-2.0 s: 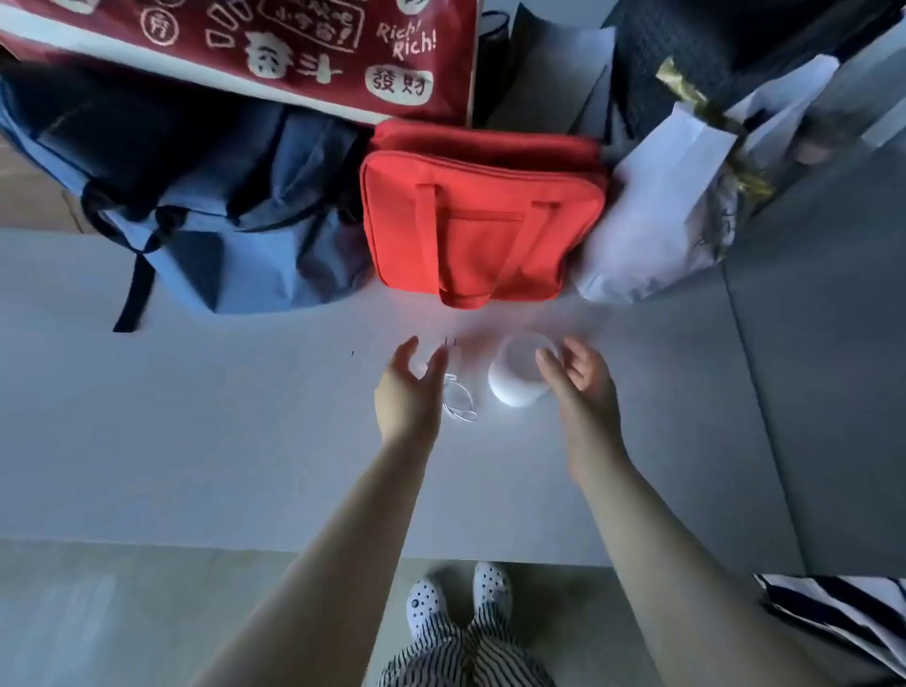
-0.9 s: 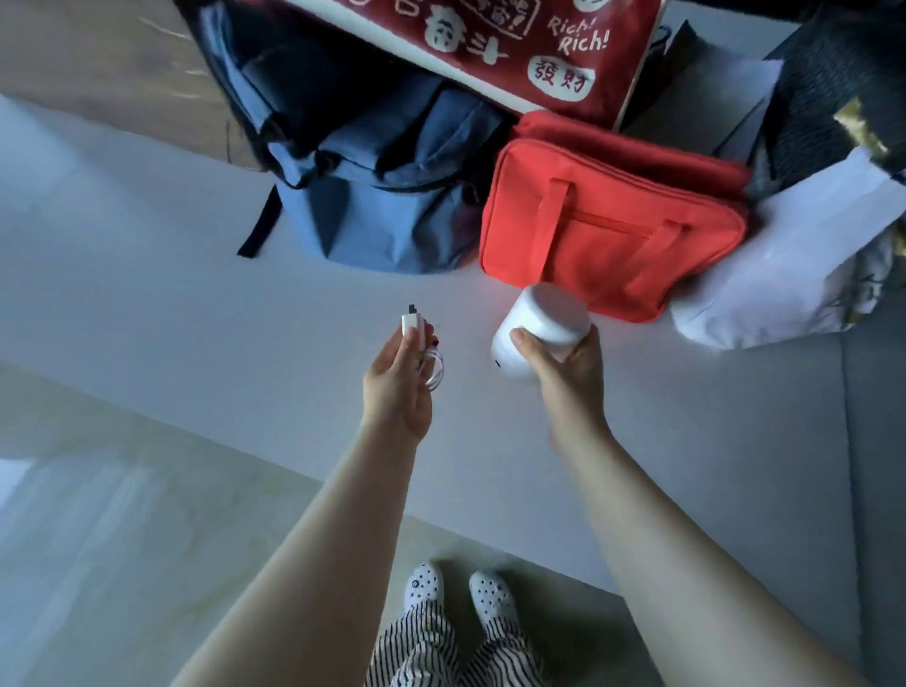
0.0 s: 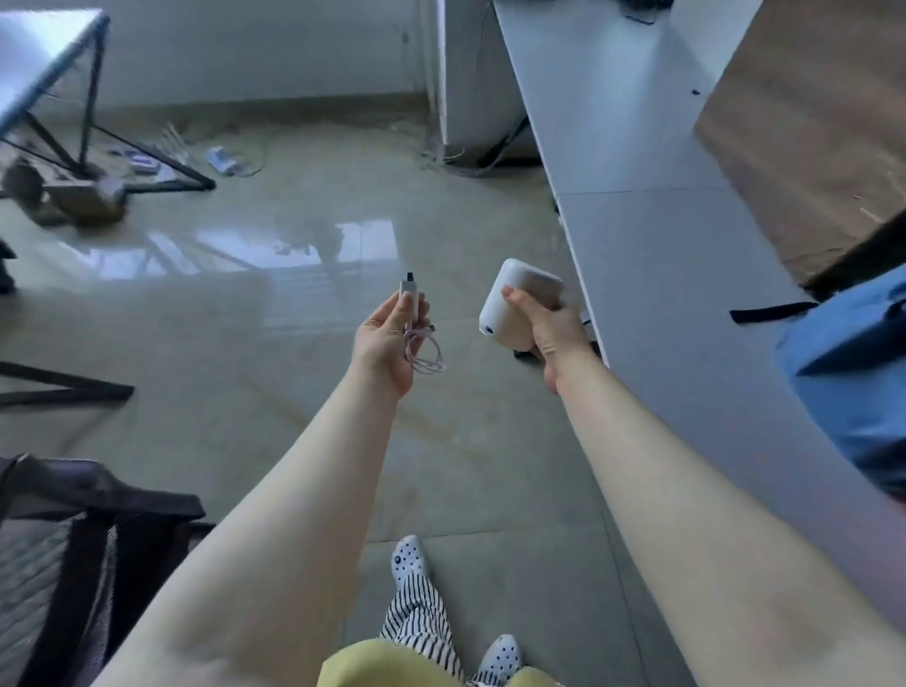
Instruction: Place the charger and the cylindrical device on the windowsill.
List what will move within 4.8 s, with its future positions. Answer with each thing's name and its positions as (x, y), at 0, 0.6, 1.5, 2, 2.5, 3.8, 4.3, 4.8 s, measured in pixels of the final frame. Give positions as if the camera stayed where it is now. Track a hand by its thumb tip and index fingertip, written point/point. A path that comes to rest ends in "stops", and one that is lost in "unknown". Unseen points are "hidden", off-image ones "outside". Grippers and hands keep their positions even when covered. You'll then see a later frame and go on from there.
white charger with cable: (415, 317) (320, 247) (283, 116) (261, 66) (242, 13) outside outside outside
white cylindrical device: (518, 305) (421, 238) (355, 96) (316, 46) (296, 8) outside outside outside
left hand: (410, 297)/(415, 290) (312, 225)/(320, 227) (274, 94)/(282, 104) (254, 46)/(261, 59) outside/(245, 7) outside outside outside
right hand: (500, 287)/(514, 291) (405, 225)/(422, 227) (342, 84)/(353, 85) (306, 35)/(315, 36) outside/(299, 6) outside outside outside

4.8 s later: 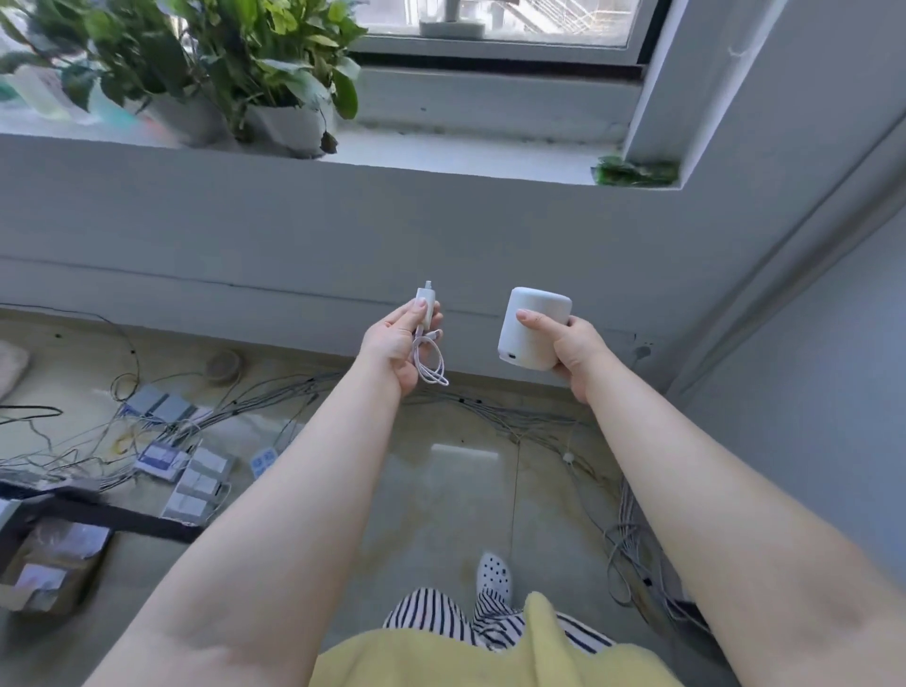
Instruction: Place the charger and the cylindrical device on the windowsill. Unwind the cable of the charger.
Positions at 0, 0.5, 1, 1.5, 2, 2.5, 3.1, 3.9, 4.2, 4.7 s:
white charger with cable: (426, 322) (427, 217) (413, 141) (418, 132) (421, 126) (421, 127) (417, 110) (415, 93) (402, 91) (399, 91)
white cylindrical device: (534, 329) (512, 204) (460, 103) (458, 82) (467, 79) (467, 83) (438, 36) stops
left hand: (428, 305)/(431, 305) (427, 201)/(428, 206) (413, 123)/(415, 135) (417, 117)/(420, 126) (420, 110)/(423, 115) (419, 111)/(423, 121) (414, 96)/(428, 96) (411, 85)/(418, 83) (393, 81)/(406, 83) (388, 83)/(406, 87)
right hand: (519, 311)/(531, 316) (501, 209)/(512, 220) (469, 125)/(482, 137) (462, 119)/(493, 110) (470, 126)/(501, 112) (472, 129)/(501, 114) (434, 111)/(435, 115) (420, 111)/(420, 112) (436, 113)/(430, 110) (436, 118)/(434, 108)

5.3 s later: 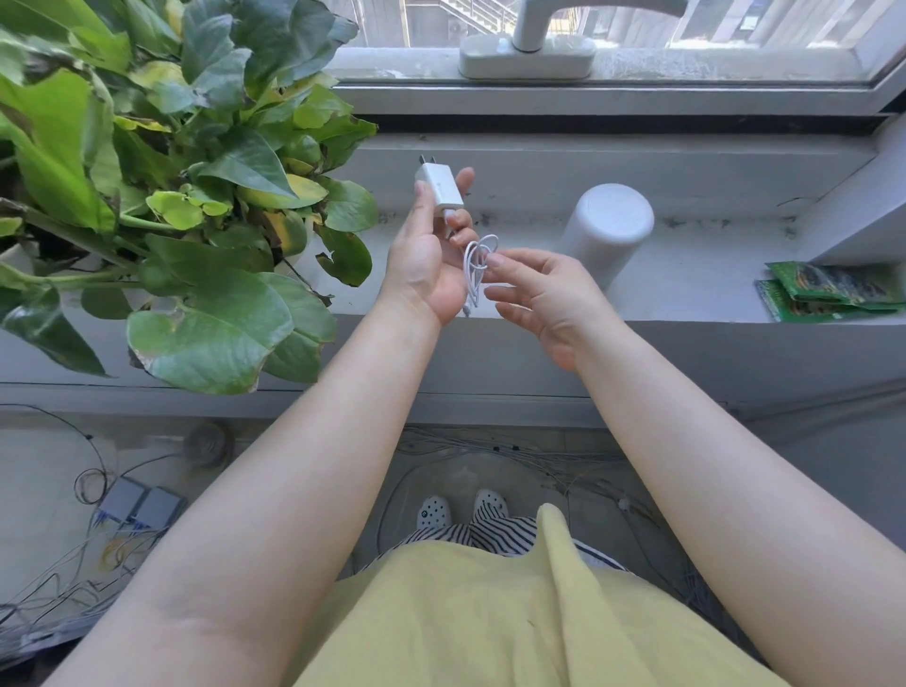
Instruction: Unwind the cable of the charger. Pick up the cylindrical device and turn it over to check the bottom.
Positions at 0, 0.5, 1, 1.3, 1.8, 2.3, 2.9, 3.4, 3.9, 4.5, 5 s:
white charger with cable: (447, 203) (440, 203) (438, 199) (458, 204) (444, 207) (449, 206) (404, 197) (438, 215) (449, 210) (476, 222) (467, 223)
left hand: (422, 184)/(473, 180) (414, 186)/(452, 182) (417, 184)/(449, 183) (468, 209)/(465, 163) (471, 216)/(449, 166) (477, 213)/(453, 168) (403, 184)/(398, 168) (430, 204)/(439, 206) (444, 208)/(457, 185) (482, 235)/(454, 206) (475, 243)/(441, 217)
right hand: (486, 258)/(484, 260) (487, 253)/(484, 232) (497, 253)/(501, 235) (499, 241)/(497, 236) (504, 225)/(491, 214) (535, 231)/(519, 228) (608, 160)/(603, 159) (582, 110)/(583, 100) (550, 218)/(541, 218) (517, 242)/(518, 249) (508, 252)/(519, 232)

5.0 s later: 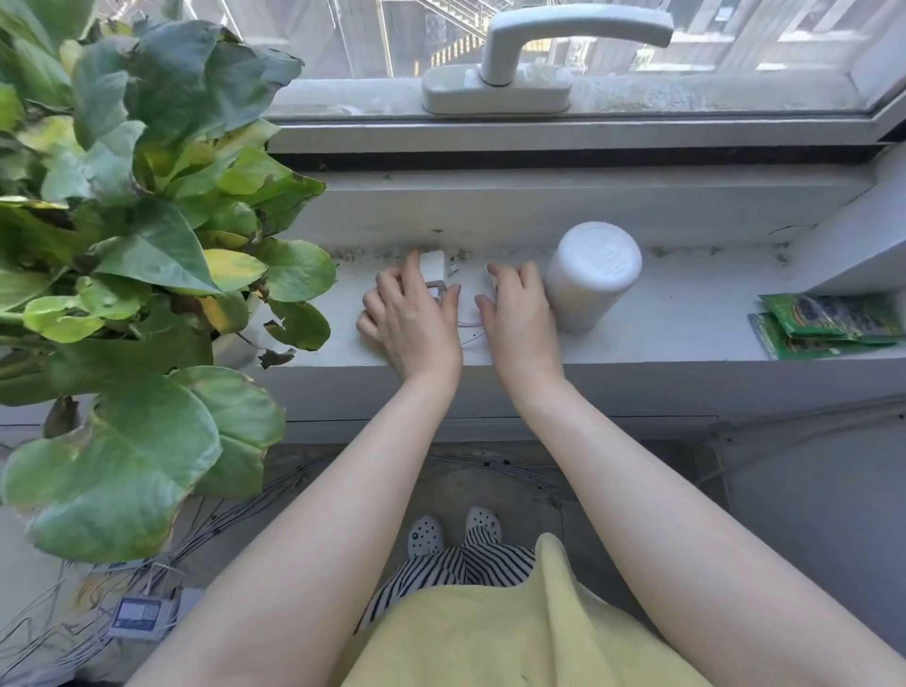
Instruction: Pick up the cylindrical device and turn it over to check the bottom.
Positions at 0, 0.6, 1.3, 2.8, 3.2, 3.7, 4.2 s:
white charger with cable: (437, 276) (463, 288) stops
left hand: (451, 283)/(413, 255) (491, 248)/(451, 209) (583, 309)/(564, 230) (570, 237)/(553, 265) (548, 224)/(545, 272) (538, 235)/(527, 269) (595, 258)/(563, 244)
right hand: (486, 293)/(497, 269) (585, 272)/(584, 236) (588, 316)/(609, 241) (594, 250)/(578, 289) (594, 312)/(574, 252) (587, 317)/(578, 257) (598, 279)/(576, 250)

